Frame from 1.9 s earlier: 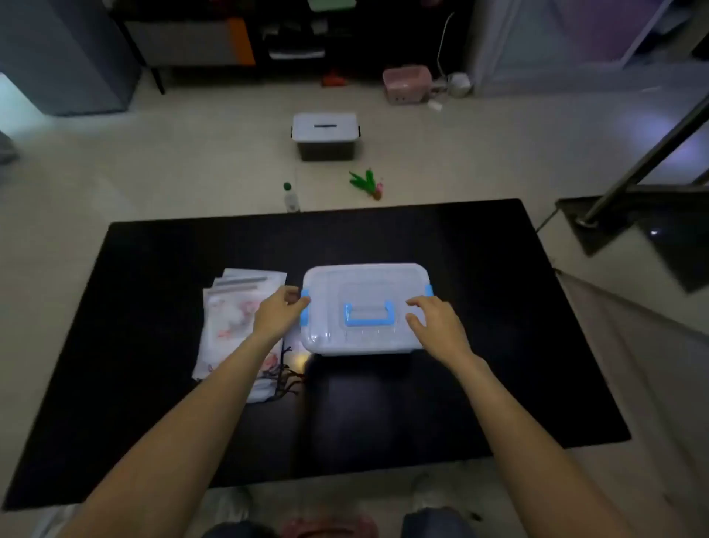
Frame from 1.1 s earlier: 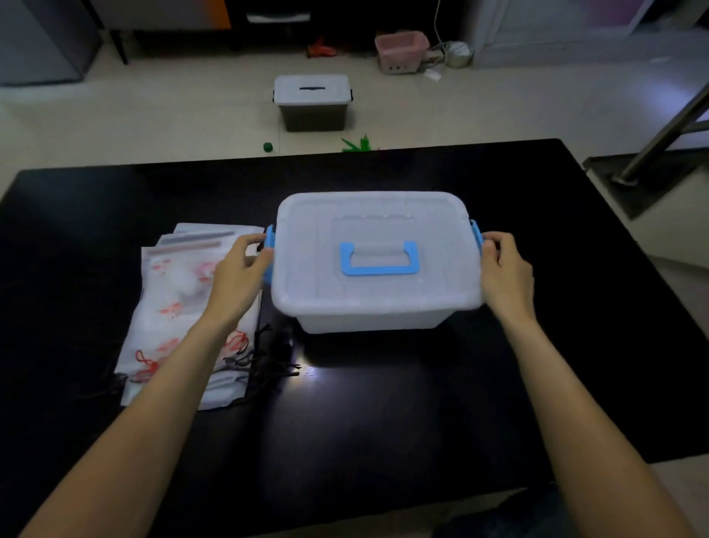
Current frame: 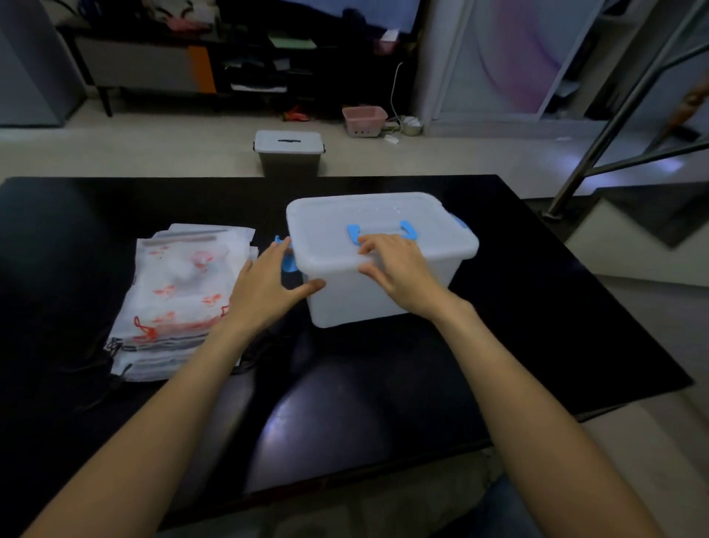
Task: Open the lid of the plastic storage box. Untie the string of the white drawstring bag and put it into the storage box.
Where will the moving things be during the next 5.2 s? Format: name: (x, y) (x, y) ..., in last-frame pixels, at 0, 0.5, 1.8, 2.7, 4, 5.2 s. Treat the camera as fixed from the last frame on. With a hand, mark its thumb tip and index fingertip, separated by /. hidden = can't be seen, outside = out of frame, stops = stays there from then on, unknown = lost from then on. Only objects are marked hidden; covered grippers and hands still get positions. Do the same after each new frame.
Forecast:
translucent box lid with blue handle: (380, 228) (399, 186) (400, 354) stops
translucent storage box with blue latches: (380, 273) (366, 245) stops
white bag with red print and red drawstring: (177, 288) (177, 288) (177, 288) (180, 297) (229, 326) (232, 325)
left hand: (324, 278)/(294, 234) (310, 255)/(293, 226) (190, 343)/(192, 321) (119, 346)/(123, 346) (157, 351)/(171, 350) (176, 352)/(185, 350)
right hand: (361, 266)/(362, 252) (380, 244)/(384, 231) (281, 331)/(276, 322) (260, 310)/(264, 315) (301, 304)/(291, 316) (288, 317)/(286, 331)

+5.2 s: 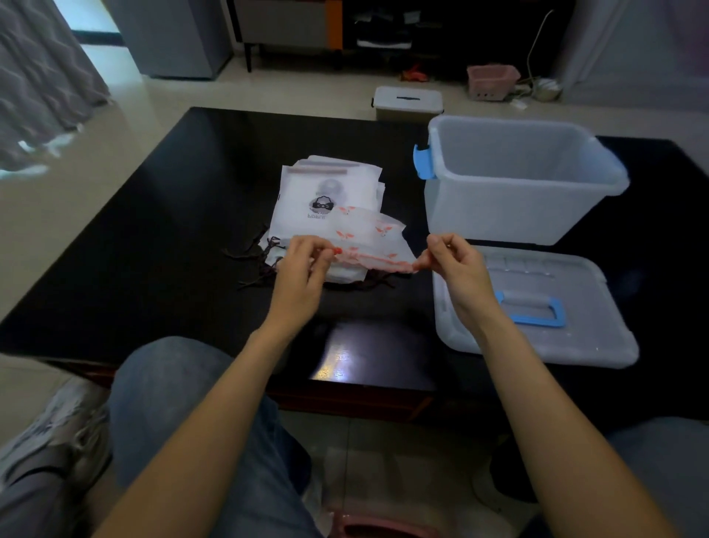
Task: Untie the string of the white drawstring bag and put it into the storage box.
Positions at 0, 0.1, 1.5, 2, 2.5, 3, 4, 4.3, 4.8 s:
white bag with red print and red drawstring: (369, 238) (368, 237) (389, 271) (388, 287) (403, 280) (397, 274) stops
left hand: (328, 247)/(333, 248) (297, 233)/(309, 230) (295, 247)/(312, 262) (397, 226)/(416, 224) (400, 284)/(399, 256) (386, 271)/(399, 268) (336, 259)/(327, 272) (357, 282)/(350, 276) (365, 312)/(356, 296)
right hand: (429, 236)/(425, 248) (447, 231)/(443, 248) (465, 275)/(464, 274) (387, 275)/(389, 260) (416, 240)/(406, 235) (408, 262)/(400, 254) (480, 263)/(464, 267) (471, 285)/(459, 299) (419, 321)/(429, 301)

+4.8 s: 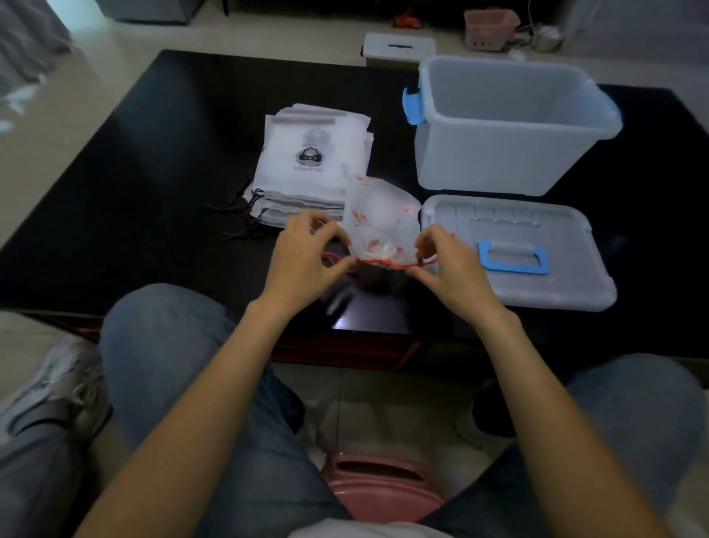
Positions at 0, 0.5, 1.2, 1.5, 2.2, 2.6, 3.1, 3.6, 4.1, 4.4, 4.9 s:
white bag with red print and red drawstring: (381, 220) (384, 208) (383, 200) (383, 199) (387, 199) (393, 207) (388, 201) (383, 204) (389, 217) (390, 231) (381, 225)
left hand: (352, 259)/(343, 245) (362, 249)/(359, 240) (365, 241)/(365, 235) (358, 243)/(360, 256) (387, 236)/(410, 205) (392, 223)/(387, 200) (388, 224)/(384, 221) (399, 237)/(404, 223) (399, 219)/(400, 214) (389, 216)/(389, 217) (377, 188)/(393, 205)
right hand: (406, 268)/(416, 248) (416, 245)/(424, 252) (405, 211)/(395, 211) (399, 218)/(384, 217) (403, 219)/(387, 228) (405, 216)/(395, 228) (402, 215)/(389, 232) (409, 218)/(397, 225) (398, 215)/(393, 207) (391, 209)/(392, 202) (395, 194)/(401, 195)

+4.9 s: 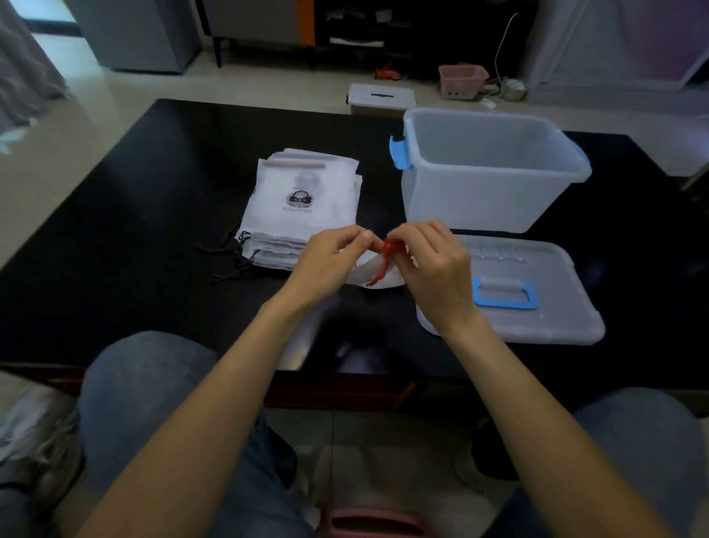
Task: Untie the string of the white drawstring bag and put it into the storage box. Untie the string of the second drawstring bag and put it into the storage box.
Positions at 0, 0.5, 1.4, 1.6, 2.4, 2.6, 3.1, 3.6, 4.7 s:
white bag with red print and red drawstring: (374, 266) (379, 272) (376, 273) (375, 279) (397, 279) (413, 224) (501, 124) (449, 166) (449, 166)
left hand: (369, 231)/(386, 247) (385, 253)/(391, 247) (357, 272)/(356, 287) (347, 289)/(346, 305) (366, 241)/(368, 233) (365, 203)/(365, 195) (471, 114)/(453, 106) (429, 130)/(435, 118) (244, 207)/(245, 200)
right hand: (387, 237)/(393, 238) (397, 256)/(401, 244) (422, 302)/(428, 311) (418, 320)/(422, 327) (417, 307)/(424, 278) (467, 245)/(487, 201) (561, 111)/(555, 86) (484, 136)/(477, 131) (350, 211)/(346, 213)

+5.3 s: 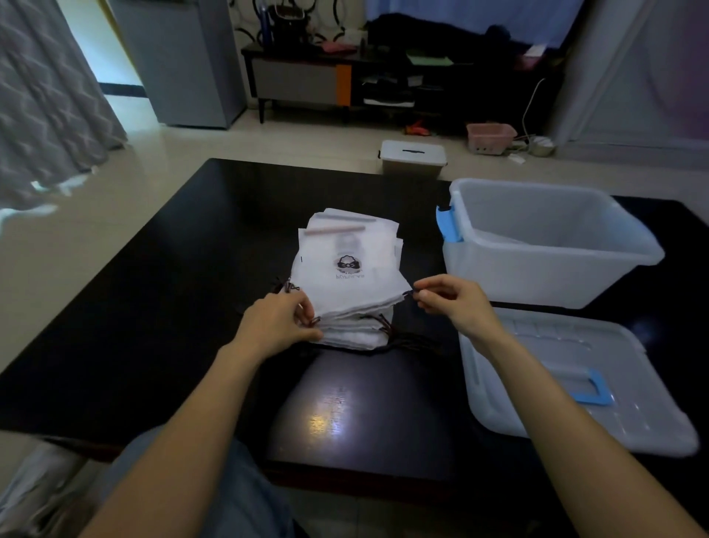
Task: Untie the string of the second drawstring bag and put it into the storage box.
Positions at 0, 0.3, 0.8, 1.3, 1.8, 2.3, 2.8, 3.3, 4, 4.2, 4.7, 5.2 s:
white bag with black logo and dark drawstring: (349, 267) (346, 264) (348, 260) (355, 284) (363, 287) (373, 298) (384, 299) (385, 301) (391, 298) (391, 298) (401, 312) (385, 300)
left hand: (321, 333)/(310, 318) (285, 284)/(290, 282) (261, 248)/(261, 261) (291, 273)/(287, 297) (310, 269)/(323, 292) (303, 289)/(319, 290) (398, 229)/(430, 235) (412, 229)/(441, 228) (392, 279)/(403, 291) (391, 275)/(401, 282) (407, 301)/(409, 286) (317, 263)/(317, 274)
right hand: (420, 294)/(414, 286) (438, 295)/(434, 297) (450, 248)/(448, 255) (427, 281)/(439, 305) (449, 301)/(452, 321) (461, 325)/(446, 317) (395, 291)/(395, 276) (415, 255)/(410, 259) (426, 273)/(412, 271) (413, 292)/(407, 285) (410, 287)/(407, 279) (485, 281)/(469, 281)

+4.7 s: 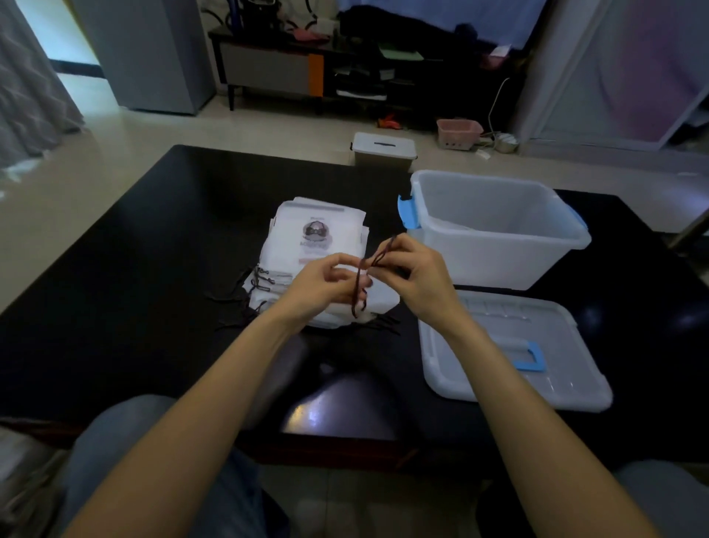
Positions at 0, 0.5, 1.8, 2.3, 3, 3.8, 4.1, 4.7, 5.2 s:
white bag with black logo and dark drawstring: (363, 293) (348, 283) (348, 295) (362, 294) (364, 311) (365, 316) (368, 315) stops
left hand: (366, 280)/(368, 267) (280, 244)/(280, 254) (300, 318)/(298, 303) (353, 335)/(351, 296) (334, 327)/(336, 322) (347, 336)/(364, 314) (369, 334)/(386, 310) (371, 324)/(368, 312) (363, 315)/(361, 308)
right hand: (368, 267)/(366, 261) (436, 262)/(421, 262) (363, 350)/(366, 342) (376, 322)/(370, 329) (367, 297)/(351, 297) (368, 314)/(364, 310) (370, 321)/(359, 317) (373, 312)/(364, 326) (375, 309)/(367, 323)

